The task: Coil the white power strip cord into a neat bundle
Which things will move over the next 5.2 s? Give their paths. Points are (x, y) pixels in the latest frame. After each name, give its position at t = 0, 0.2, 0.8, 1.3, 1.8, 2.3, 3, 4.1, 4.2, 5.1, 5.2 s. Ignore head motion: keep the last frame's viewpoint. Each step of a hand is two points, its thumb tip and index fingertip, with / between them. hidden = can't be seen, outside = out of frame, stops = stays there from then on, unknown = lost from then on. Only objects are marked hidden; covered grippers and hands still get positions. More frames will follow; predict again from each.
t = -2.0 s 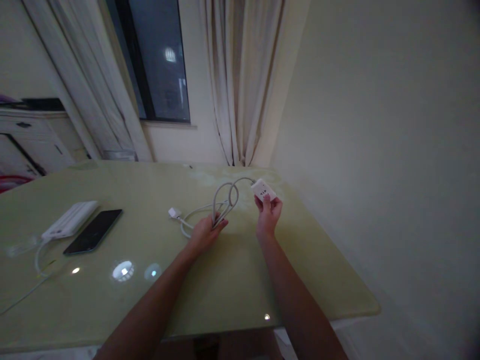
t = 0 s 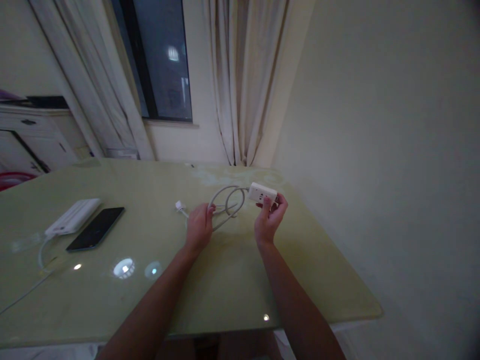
white power strip with cord: (263, 195) (275, 193) (258, 196) (265, 192) (251, 196) (232, 201) (230, 203) (192, 190) (180, 189) (251, 198) (257, 197)
left hand: (211, 208)/(215, 211) (222, 217)/(217, 220) (224, 215)/(224, 222) (212, 208)/(217, 211) (211, 206)/(213, 205) (210, 208)/(211, 205) (222, 217)/(229, 213) (185, 195)/(183, 211) (173, 193)/(173, 212) (237, 230)/(240, 235) (221, 216)/(226, 211)
right hand: (269, 197)/(274, 194) (280, 196)/(286, 197) (264, 195)/(266, 199) (267, 196)/(275, 196) (255, 197)/(261, 193) (237, 207)/(242, 198) (235, 209)/(241, 203) (249, 208)/(249, 208) (252, 209)/(252, 209) (243, 201)/(242, 201) (253, 198)/(248, 198)

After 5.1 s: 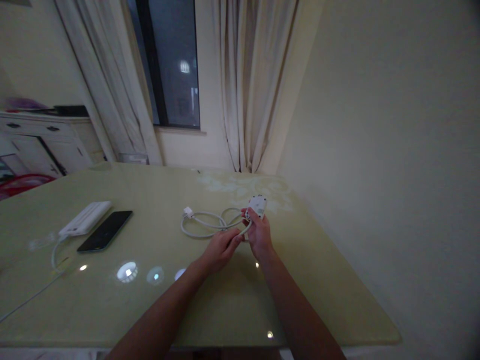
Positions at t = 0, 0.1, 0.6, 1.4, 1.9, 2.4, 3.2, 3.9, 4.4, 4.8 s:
white power strip with cord: (257, 206) (263, 205) (278, 215) (271, 209) (277, 214) (280, 218) (277, 221) (284, 230) (290, 238) (296, 246)
left hand: (243, 238)/(245, 243) (226, 223)/(231, 218) (201, 225)/(205, 216) (199, 208)/(202, 213) (203, 209)/(204, 207) (228, 224)/(227, 225) (194, 218)/(193, 217) (200, 205)/(201, 204) stops
right hand: (249, 208)/(247, 208) (259, 205)/(254, 206) (281, 212)/(271, 209) (271, 206)/(269, 210) (275, 212)/(278, 212) (260, 208)/(260, 205) (253, 209)/(250, 203) (236, 184)/(233, 190) (226, 198)/(223, 198) (228, 212)/(225, 208)

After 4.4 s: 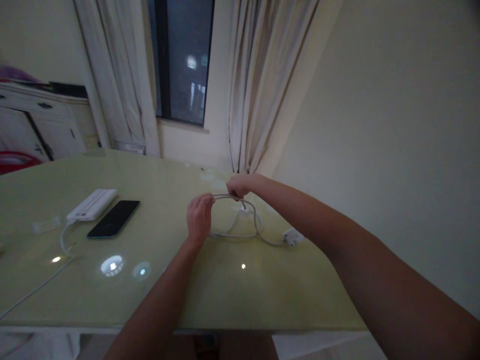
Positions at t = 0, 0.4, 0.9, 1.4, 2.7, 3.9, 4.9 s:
white power strip with cord: (293, 237) (298, 244) (276, 266) (273, 273) (262, 253) (257, 255) (263, 256)
left hand: (214, 201)/(215, 199) (209, 201)/(212, 199) (204, 198)/(205, 197) (204, 198)/(203, 197) (231, 223)/(233, 219) (220, 215)/(220, 211) (220, 215)/(226, 208)
right hand: (234, 197)/(232, 196) (237, 210)/(233, 206) (230, 198)/(227, 195) (221, 211)/(225, 206) (308, 186)/(301, 192) (299, 209)/(301, 206) (274, 218)/(259, 206)

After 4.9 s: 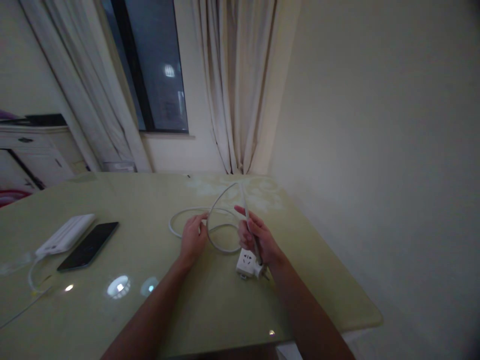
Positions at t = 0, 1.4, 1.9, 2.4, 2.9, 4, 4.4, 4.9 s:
white power strip with cord: (247, 262) (257, 243) (274, 218) (273, 234) stops
left hand: (203, 223)/(209, 214) (167, 213)/(171, 213) (149, 221)/(143, 226) (162, 216)/(160, 207) (164, 214)/(159, 206) (183, 214)/(177, 213) (181, 215)/(182, 208) (183, 213)/(188, 220)
right hand: (249, 220)/(235, 209) (264, 210)/(264, 212) (300, 214)/(303, 221) (294, 213)/(299, 210) (230, 241)/(231, 237) (209, 223)/(212, 232) (210, 242)/(206, 246) (235, 212)/(227, 212)

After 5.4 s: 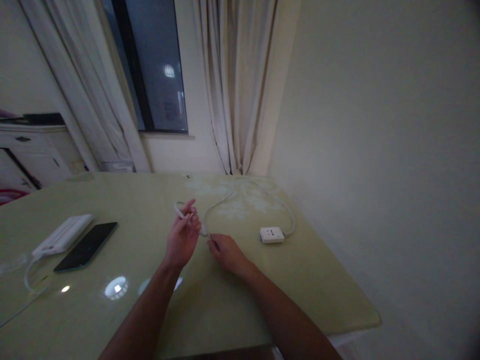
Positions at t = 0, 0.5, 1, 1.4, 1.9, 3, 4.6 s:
left hand: (192, 213)/(193, 202) (204, 220)/(207, 220) (213, 226)/(213, 239) (212, 221)/(214, 231) (206, 225)/(217, 234) (213, 223)/(225, 218) (225, 242)/(231, 233)
right hand: (208, 242)/(208, 249) (201, 241)/(201, 254) (219, 229)/(212, 242) (221, 227)/(218, 213) (226, 220)/(225, 225) (229, 222)/(226, 231) (215, 233)/(211, 241)

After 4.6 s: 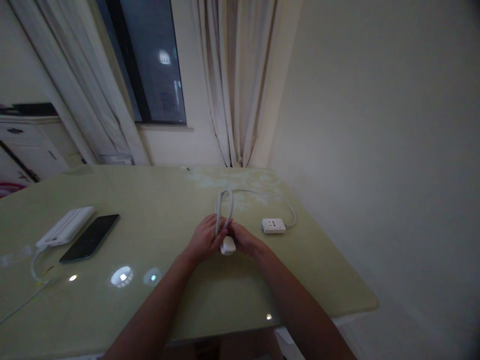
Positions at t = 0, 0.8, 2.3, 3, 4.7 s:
left hand: (228, 232)/(233, 224) (226, 228)/(217, 239) (226, 240)/(221, 239) (235, 240)/(232, 241) (234, 229)/(237, 246)
right hand: (218, 223)/(214, 232) (221, 226)/(220, 204) (218, 213)/(212, 232) (212, 230)/(210, 220) (220, 228)/(226, 235)

